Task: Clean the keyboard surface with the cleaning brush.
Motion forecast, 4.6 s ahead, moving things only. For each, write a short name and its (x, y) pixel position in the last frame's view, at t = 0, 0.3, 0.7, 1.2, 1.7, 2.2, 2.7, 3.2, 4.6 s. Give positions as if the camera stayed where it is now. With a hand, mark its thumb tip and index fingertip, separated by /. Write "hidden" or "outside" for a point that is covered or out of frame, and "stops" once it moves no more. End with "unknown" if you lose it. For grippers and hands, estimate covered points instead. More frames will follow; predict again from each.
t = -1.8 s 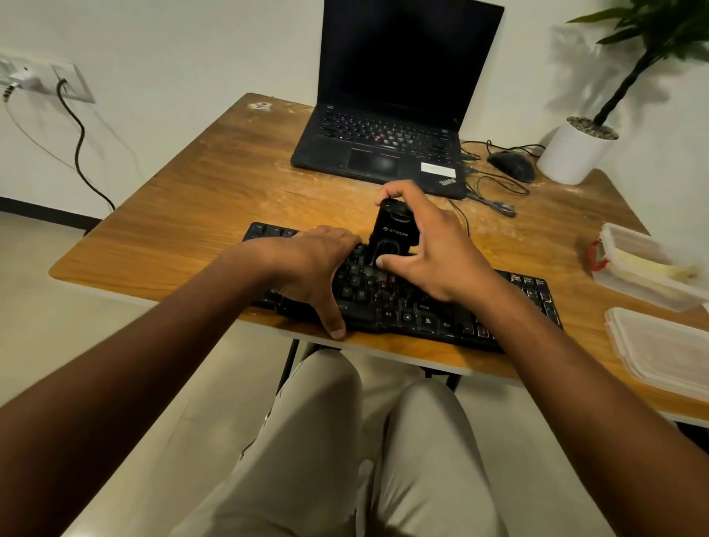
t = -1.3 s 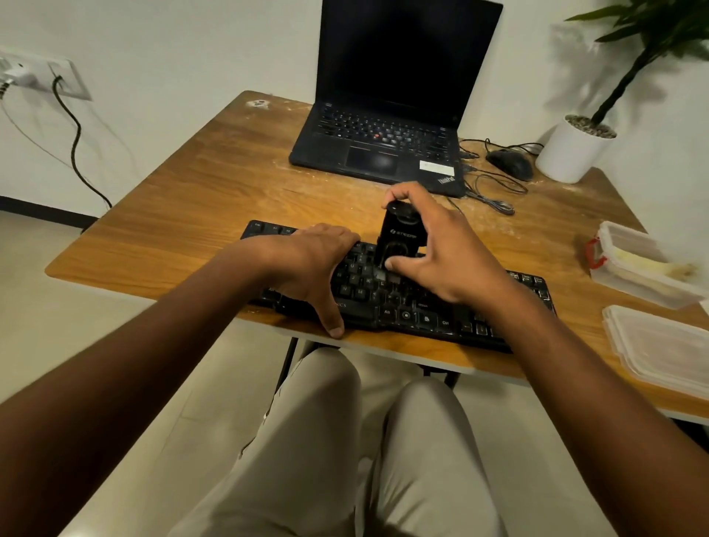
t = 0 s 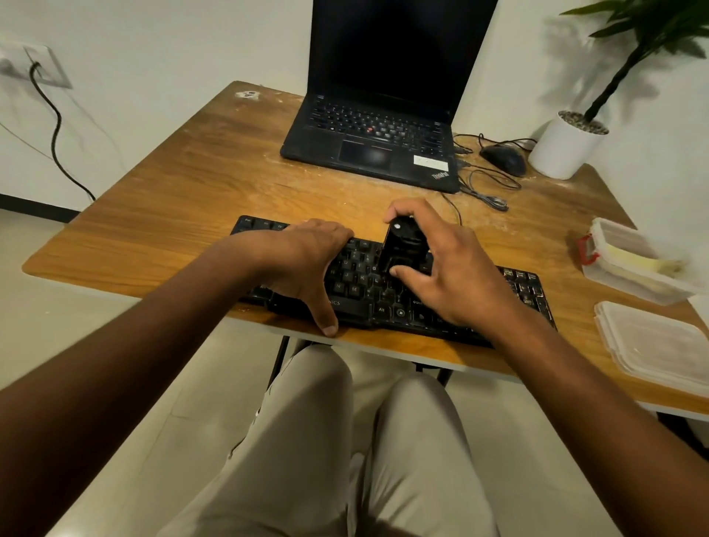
black keyboard cleaning brush: (403, 248) (414, 272) (405, 212) (418, 276) (414, 210) (441, 280) (427, 216) (455, 280) (429, 263)
right hand: (393, 272)/(388, 218) (398, 299)/(395, 236) (394, 236)/(395, 181) (400, 303)/(401, 236) (401, 234)/(405, 178) (425, 310)/(423, 241) (411, 240)/(418, 183) (438, 309)/(435, 241) (420, 281)/(418, 236)

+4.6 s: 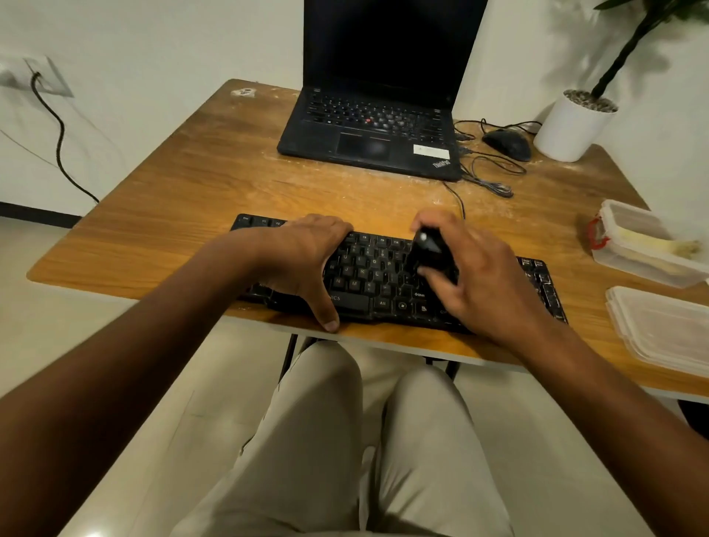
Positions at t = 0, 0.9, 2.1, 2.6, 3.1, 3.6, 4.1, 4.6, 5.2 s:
black keyboard cleaning brush: (430, 254) (394, 279) (456, 209) (502, 286) (479, 221) (507, 220) (521, 235) (535, 238) (502, 236)
left hand: (335, 323)/(355, 230) (336, 322)/(357, 231) (335, 327)/(356, 222) (336, 326)/(357, 220) (411, 334)/(424, 240) (408, 333)/(423, 243) stops
right hand: (422, 272)/(417, 226) (391, 296)/(375, 247) (439, 235)/(446, 173) (472, 310)/(495, 252) (453, 231)/(495, 193) (479, 226)/(515, 191) (493, 243)/(532, 207) (504, 245)/(550, 209) (476, 243)/(516, 211)

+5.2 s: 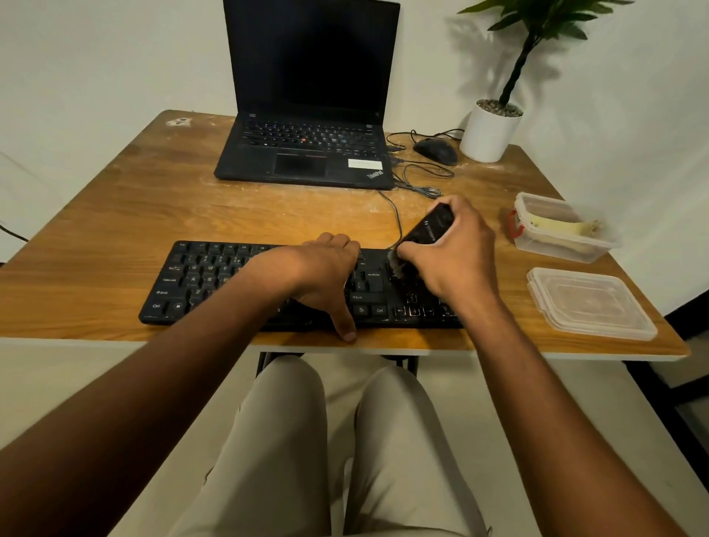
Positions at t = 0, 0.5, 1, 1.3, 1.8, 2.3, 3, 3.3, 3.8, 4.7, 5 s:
black keyboard cleaning brush: (422, 235) (432, 222) (429, 251) (423, 229) (430, 230) (451, 230) (441, 234) (445, 257) (409, 246) (397, 232) (433, 256)
right hand: (401, 244)/(431, 212) (413, 239)/(430, 190) (411, 276)/(413, 223) (401, 241)/(423, 206) (405, 236)/(434, 206) (424, 238)/(447, 209) (419, 239)/(440, 212) (421, 267)/(437, 238) (391, 262)/(409, 228) (377, 244)/(398, 210) (410, 269)/(426, 233)

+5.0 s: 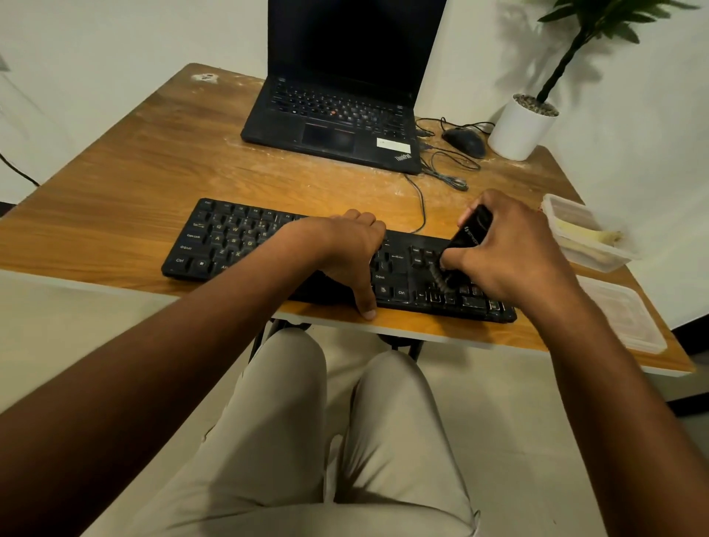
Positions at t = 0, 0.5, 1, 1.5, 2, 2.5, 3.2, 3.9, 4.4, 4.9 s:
black keyboard cleaning brush: (464, 242) (449, 283) (456, 287) (463, 278) (459, 274) (449, 268) (460, 246) (456, 236) (462, 233) (476, 229)
right hand: (439, 253)/(460, 219) (426, 294)/(442, 258) (434, 300)/(447, 264) (441, 288)/(457, 255) (435, 281)/(459, 252) (422, 284)/(446, 247) (439, 273)/(448, 221) (436, 259)/(447, 207) (441, 256)/(461, 202) (453, 251)/(472, 191)

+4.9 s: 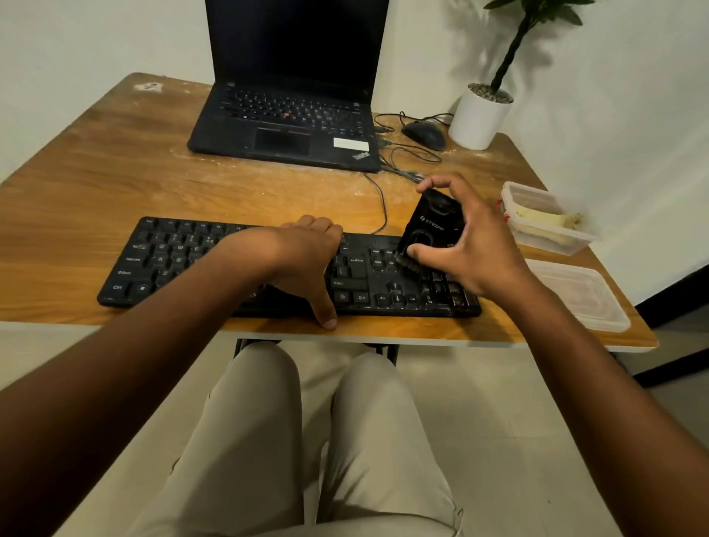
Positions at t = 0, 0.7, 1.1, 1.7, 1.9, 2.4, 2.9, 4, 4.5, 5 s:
black keyboard cleaning brush: (430, 228) (443, 211) (457, 204) (441, 217) (456, 236) (454, 231) (460, 227) (463, 222) (440, 230) (444, 225)
left hand: (330, 325)/(339, 236) (399, 319)/(395, 244) stops
right hand: (410, 252)/(422, 190) (420, 225)/(446, 186) (434, 218)/(461, 171) (429, 237)/(434, 192) (443, 259)/(443, 212) (439, 256)/(443, 210) (446, 251)/(452, 206) (447, 242)/(459, 197) (422, 244)/(440, 200) (423, 236)/(450, 194)

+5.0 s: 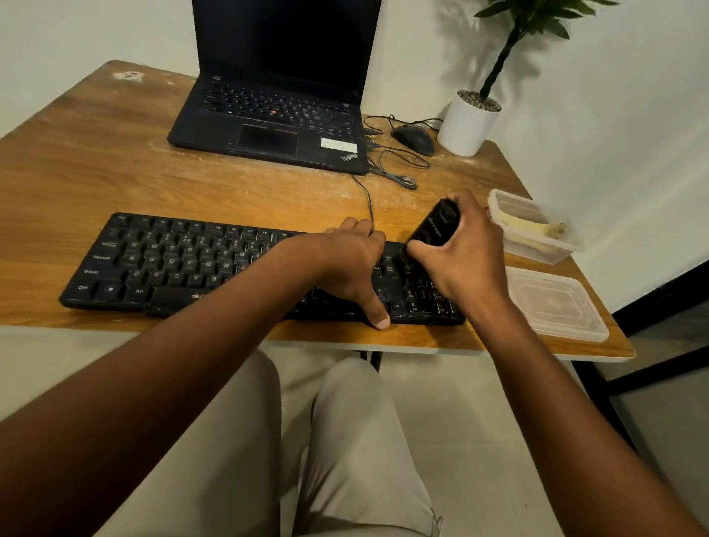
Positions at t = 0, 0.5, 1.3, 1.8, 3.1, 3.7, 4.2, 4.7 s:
black keyboard cleaning brush: (431, 230) (434, 225) (466, 244) (461, 241) (443, 273) (429, 250) (430, 237) (423, 224)
right hand: (409, 240)/(438, 199) (410, 242)/(439, 194) (438, 255)/(464, 218) (434, 251)/(459, 214) (425, 300)/(428, 245) (410, 269)/(427, 222) (406, 257)/(423, 209) (403, 242)/(423, 183)

